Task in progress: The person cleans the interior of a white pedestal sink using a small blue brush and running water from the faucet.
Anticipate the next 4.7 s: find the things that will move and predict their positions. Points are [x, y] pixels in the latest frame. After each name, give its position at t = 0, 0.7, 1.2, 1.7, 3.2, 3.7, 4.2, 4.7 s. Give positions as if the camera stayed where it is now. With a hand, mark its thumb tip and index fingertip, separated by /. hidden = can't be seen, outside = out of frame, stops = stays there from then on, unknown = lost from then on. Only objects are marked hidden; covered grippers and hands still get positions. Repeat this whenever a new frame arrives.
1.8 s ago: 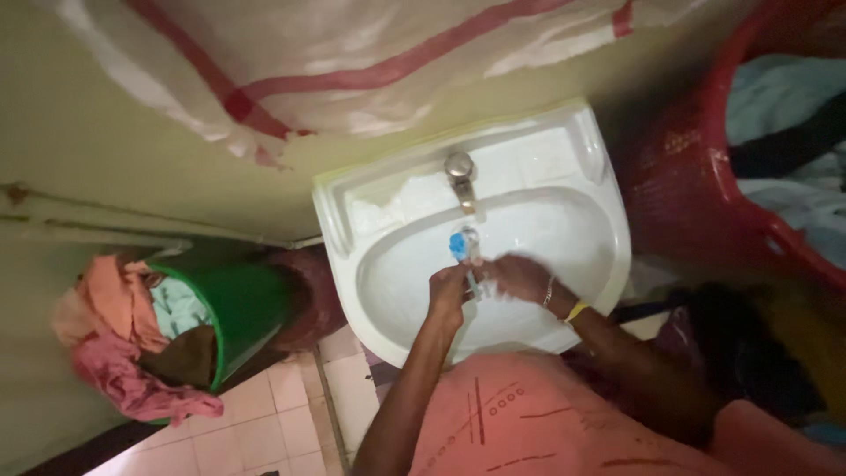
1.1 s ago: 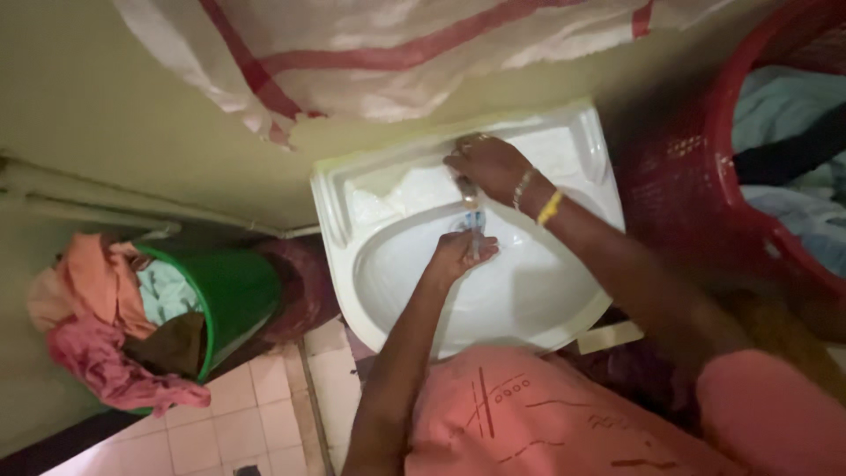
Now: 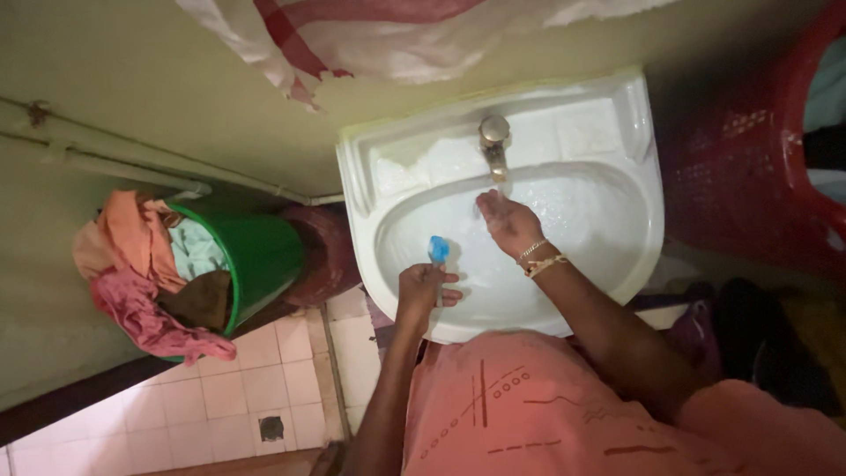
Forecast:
small blue brush: [438, 253] [449, 252] [453, 249] [457, 244] [404, 243] [418, 240] [444, 235] [491, 205]
left hand: [442, 265]/[445, 271] [452, 264]/[457, 271] [455, 265]/[461, 268] [458, 258]/[462, 265] [409, 255]/[414, 262] [420, 253]/[429, 262] [448, 248]/[453, 256] [490, 221]/[495, 224]
right hand: [511, 200]/[503, 190] [515, 190]/[503, 179] [505, 190]/[497, 183] [508, 202]/[499, 197] [505, 187]/[500, 193] [510, 255]/[511, 262] [525, 175]/[525, 181] [515, 236]/[513, 236]

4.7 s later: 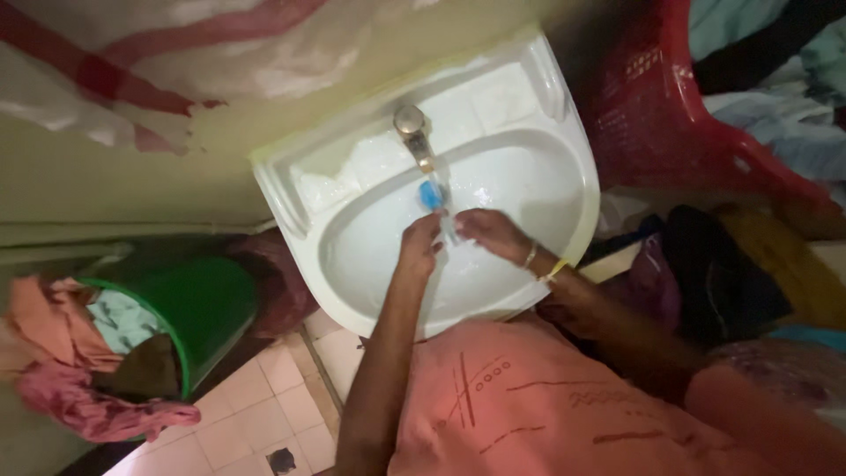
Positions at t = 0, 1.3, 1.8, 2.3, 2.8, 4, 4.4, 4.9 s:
small blue brush: [432, 198] [465, 249] [487, 227] [508, 186] [410, 216] [347, 280] [513, 155] [468, 156]
left hand: [434, 215]/[441, 216] [422, 148]/[417, 126] [408, 133]/[409, 121] [407, 176]/[383, 139] [337, 255]/[319, 236] [299, 279]/[280, 261] [307, 277]/[290, 259] [411, 237]/[396, 208]
right hand: [459, 226]/[459, 226] [488, 250]/[486, 252] [503, 227]/[495, 225] [520, 202]/[525, 204] [430, 232]/[432, 237] [363, 283]/[375, 290] [475, 163]/[476, 177] [444, 181]/[458, 189]

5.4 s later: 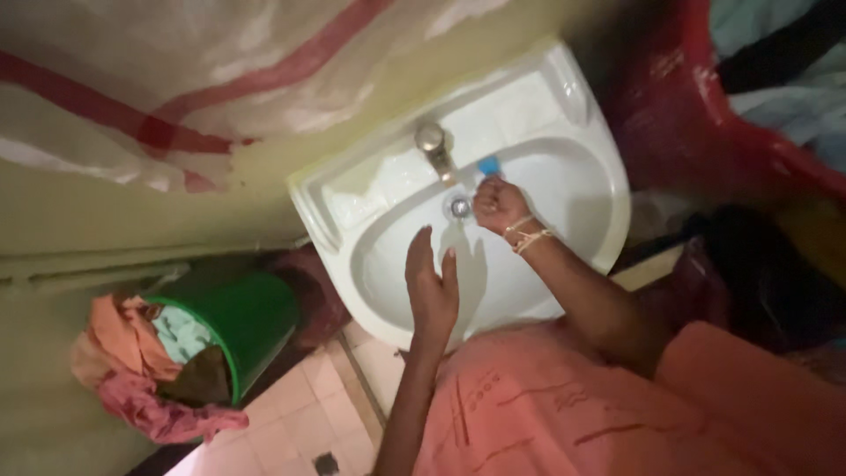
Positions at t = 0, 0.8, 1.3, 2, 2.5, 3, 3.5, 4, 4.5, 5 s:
small blue brush: [489, 168] [528, 163] [538, 153] [533, 167] [478, 181] [439, 192] [396, 221] [364, 249] [364, 236] [397, 230]
left hand: [451, 253]/[431, 231] [491, 246]/[477, 222] [487, 246]/[475, 226] [489, 225]/[493, 221] [488, 187]/[494, 201] [447, 205]/[446, 212] [393, 230]/[393, 241] [364, 261]/[364, 270] [360, 253]/[356, 264] [397, 236]/[400, 243]
right hand: [490, 176]/[499, 192] [529, 167]/[542, 186] [543, 158]/[559, 172] [524, 187]/[523, 196] [489, 188]/[497, 203] [545, 238]/[551, 260] [543, 258]/[546, 270] [554, 257]/[556, 265] [552, 254]/[555, 259] [543, 252]/[551, 258]

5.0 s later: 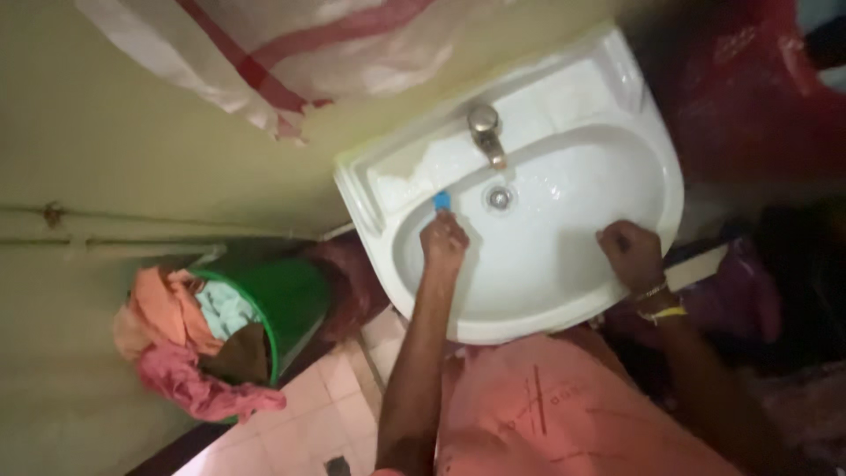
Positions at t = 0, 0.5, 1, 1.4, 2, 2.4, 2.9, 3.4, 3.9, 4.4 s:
small blue brush: [442, 204] [392, 174] [388, 168] [430, 138] [480, 167] [434, 151] [472, 166] [483, 183] [458, 185] [473, 171]
left hand: [441, 210]/[445, 218] [385, 194]/[382, 196] [397, 201]/[397, 203] [427, 171]/[427, 170] [461, 192]/[460, 192] [432, 184]/[430, 187] [455, 183]/[453, 186] [466, 192]/[466, 191] [447, 205]/[446, 206] [460, 195]/[461, 195]
right hand: [600, 228]/[608, 234] [607, 227]/[614, 231] [606, 227]/[612, 231] [604, 230]/[610, 233] [606, 231]/[613, 234] [535, 202]/[534, 172] [517, 210]/[513, 160] [550, 236]/[545, 206] [557, 232]/[552, 205] [560, 236]/[555, 209]

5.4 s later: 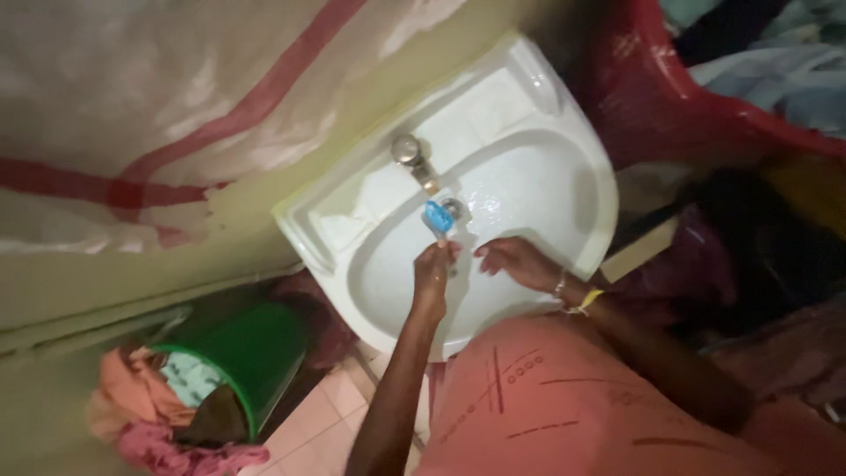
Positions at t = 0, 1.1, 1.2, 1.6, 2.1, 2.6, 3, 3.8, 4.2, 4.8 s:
small blue brush: [438, 221] [460, 154] [472, 149] [456, 137] [505, 126] [511, 96] [481, 116] [445, 159] [449, 174] [502, 141]
left hand: [442, 241]/[456, 250] [451, 260]/[464, 255] [449, 261]/[462, 255] [448, 261]/[460, 254] [444, 260]/[455, 255] [418, 213]/[400, 190] [405, 199]/[404, 157] [425, 190]/[410, 158] [423, 186]/[405, 151] [415, 187]/[403, 149]
right hand: [486, 251]/[476, 252] [500, 152]/[494, 151] [505, 148]/[500, 149] [484, 156]/[479, 155] [531, 137]/[531, 135] [521, 122]/[522, 127] [506, 133]/[508, 136] [475, 165]/[472, 165] [482, 171]/[477, 171] [533, 150]/[534, 148]

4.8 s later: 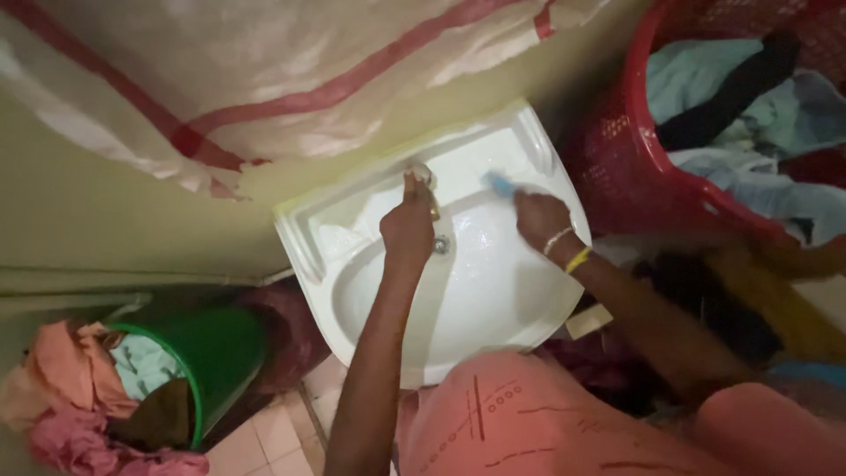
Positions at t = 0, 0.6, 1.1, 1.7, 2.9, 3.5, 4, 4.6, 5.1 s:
small blue brush: [501, 186] [443, 187] [494, 193] [528, 197] [520, 198] [509, 217] [464, 284] [507, 297] [478, 329]
left hand: [419, 211]/[415, 174] [424, 211]/[416, 178] [424, 212]/[420, 177] [424, 209]/[417, 172] [419, 213]/[420, 174] [435, 307]/[415, 268] [420, 308]/[398, 274] [418, 315]/[393, 279] [416, 311]/[389, 277]
right hand: [528, 199]/[528, 198] [465, 204]/[465, 206] [522, 209]/[521, 209] [524, 200]/[524, 205] [542, 202]/[537, 203] [518, 235]/[510, 233] [479, 286]/[474, 285] [502, 319]/[479, 310] [494, 320]/[493, 316]

